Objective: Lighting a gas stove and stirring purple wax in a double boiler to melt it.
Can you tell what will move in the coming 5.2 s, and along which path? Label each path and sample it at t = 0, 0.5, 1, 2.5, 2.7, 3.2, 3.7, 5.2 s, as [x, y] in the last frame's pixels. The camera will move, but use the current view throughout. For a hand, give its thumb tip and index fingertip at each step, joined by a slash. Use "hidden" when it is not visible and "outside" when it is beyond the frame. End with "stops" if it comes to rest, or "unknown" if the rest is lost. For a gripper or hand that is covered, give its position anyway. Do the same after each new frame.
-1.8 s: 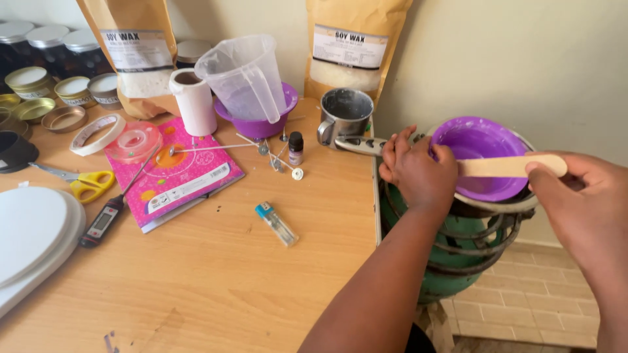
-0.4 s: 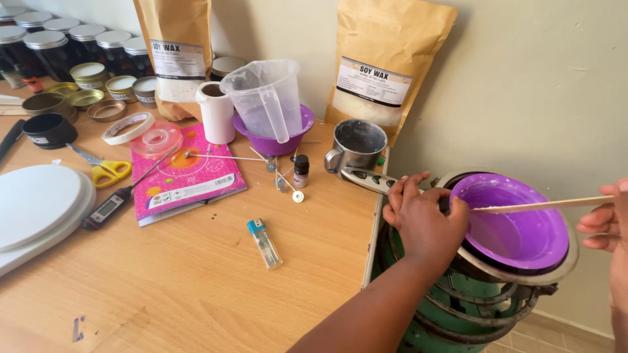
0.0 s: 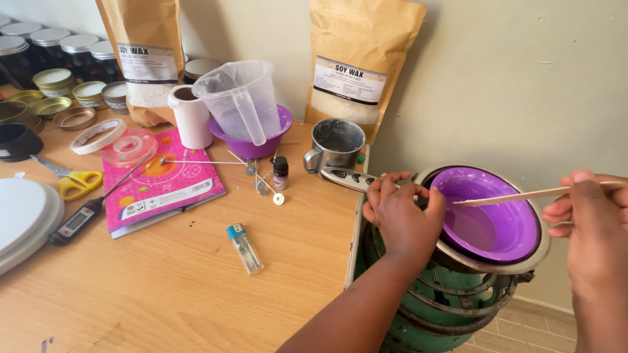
flat wooden stirring stick: [535, 194] [522, 197] [531, 197] [518, 195] [504, 199] [515, 196] [503, 208] hidden
purple plastic bowl of wax: [484, 215] [481, 207] [480, 209] [475, 207] [474, 207] [473, 205] [470, 207] [469, 201]
left hand: [433, 194]/[430, 201] [432, 193]/[430, 203] [427, 192]/[427, 199] [419, 192]/[421, 194] [420, 193]/[422, 193] [420, 193]/[422, 194] [420, 192]/[421, 193] [420, 185]/[422, 189]
right hand: [584, 176]/[566, 181] [562, 174]/[550, 184] [572, 178]/[557, 183] [544, 180]/[539, 185] [532, 185]/[525, 188] [529, 185]/[531, 187] [518, 188]/[514, 201] unknown

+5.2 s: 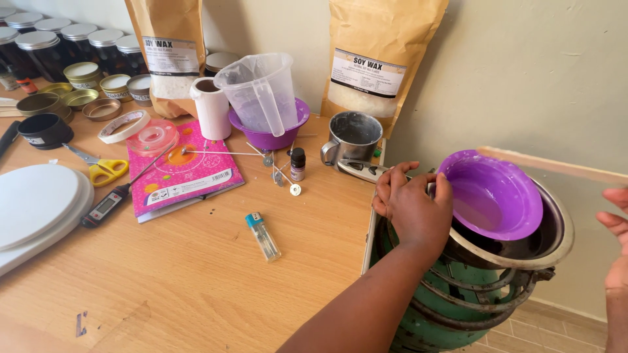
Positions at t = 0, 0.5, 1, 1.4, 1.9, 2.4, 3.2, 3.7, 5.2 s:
flat wooden stirring stick: hidden [540, 183] [544, 186] [547, 187] [543, 187] [545, 187] [533, 189] [532, 189] [542, 198]
purple plastic bowl of wax: [490, 195] [492, 197] [504, 205] [509, 208] [506, 198] [492, 192] [496, 204] stops
left hand: [439, 178]/[440, 182] [451, 187]/[442, 179] [438, 181]/[441, 193] [447, 182]/[446, 192] [456, 182]/[453, 195] [440, 180]/[440, 178] [442, 195]/[396, 189] [435, 193]/[392, 190] [440, 195]/[435, 172]

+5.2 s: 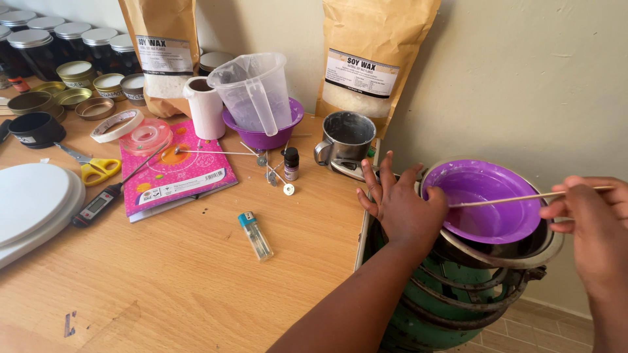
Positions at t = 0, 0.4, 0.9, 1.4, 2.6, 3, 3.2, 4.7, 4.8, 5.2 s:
flat wooden stirring stick: [530, 197] [538, 190] [549, 194] [547, 184] [537, 181] [548, 180] [543, 180] [556, 178] [553, 178] [541, 177]
left hand: [430, 195]/[425, 172] [428, 193]/[410, 162] [427, 193]/[414, 161] [427, 190]/[429, 169] [428, 191]/[434, 175] stops
right hand: [575, 184]/[565, 185] [571, 180]/[563, 183] [587, 179]/[575, 184] [613, 197]/[577, 202] [608, 173]/[581, 174] outside/[586, 177] [626, 179]/[579, 176] [625, 212]/[580, 195] [596, 227]/[573, 195] [627, 184]/[563, 188]

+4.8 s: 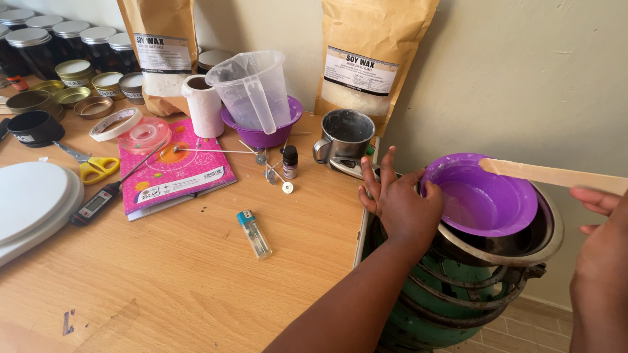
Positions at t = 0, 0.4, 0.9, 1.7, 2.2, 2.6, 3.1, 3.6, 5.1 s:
flat wooden stirring stick: [555, 176] [543, 175] [535, 176] [533, 183] [551, 176] [543, 178] [528, 180] [529, 188] [540, 208]
purple plastic bowl of wax: [480, 195] [481, 196] [482, 194] [480, 193] [483, 196] [483, 195] [481, 193] [479, 196] [498, 200]
left hand: [427, 188]/[432, 177] [428, 189]/[434, 177] [428, 188]/[434, 178] [428, 188]/[433, 177] [428, 188]/[432, 177] [428, 187]/[432, 177] [428, 187]/[432, 177] [424, 186]/[429, 177] [402, 181]/[374, 188]
right hand: [599, 225]/[575, 193] outside/[565, 186] [622, 179]/[562, 187] [605, 179]/[576, 179] [612, 208]/[577, 199] [610, 195]/[563, 197] [607, 180]/[565, 189] [598, 181]/[565, 190] [619, 213]/[607, 197]

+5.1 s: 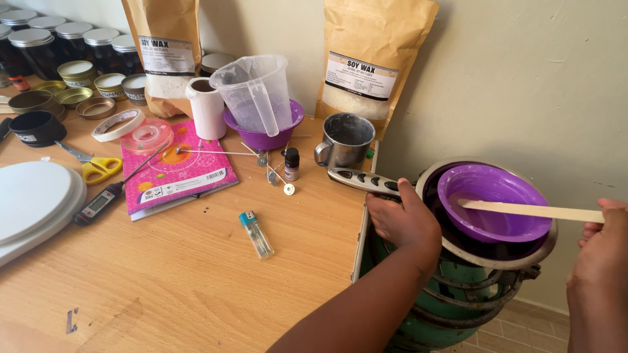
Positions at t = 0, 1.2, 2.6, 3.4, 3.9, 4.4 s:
flat wooden stirring stick: [534, 211] [521, 206] stops
purple plastic bowl of wax: [494, 203] [476, 192] stops
left hand: [400, 183]/[373, 190] [382, 162]/[368, 183] [391, 174]/[371, 176] [392, 175]/[392, 186] [394, 170]/[392, 181] [396, 167]/[393, 178]
right hand: [610, 215]/[598, 200] [575, 219]/[562, 205] [572, 218]/[558, 204] [572, 215]/[559, 199] [570, 214]/[553, 200] [571, 215]/[553, 199]

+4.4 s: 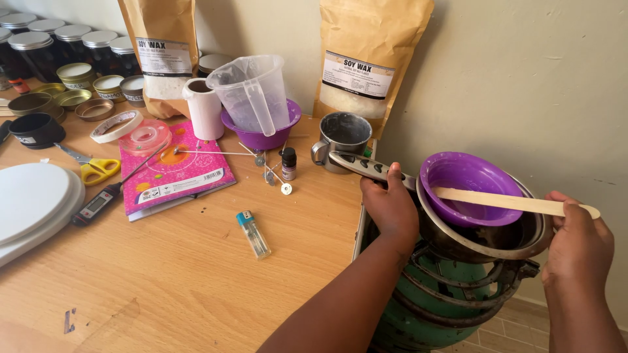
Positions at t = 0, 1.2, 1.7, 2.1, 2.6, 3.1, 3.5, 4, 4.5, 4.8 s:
left hand: [393, 166]/[391, 178] [402, 174]/[385, 180] [406, 169]/[387, 182] [406, 169]/[387, 179] [405, 168]/[386, 174] [407, 168]/[388, 173] stops
right hand: [569, 212]/[551, 197] [567, 213]/[550, 195] [565, 210]/[546, 200] [563, 207]/[545, 197] [566, 204]/[558, 190] [556, 208]/[538, 199] [558, 208]/[540, 197] [555, 210]/[543, 197] [560, 213]/[546, 202] [562, 213]/[547, 203]

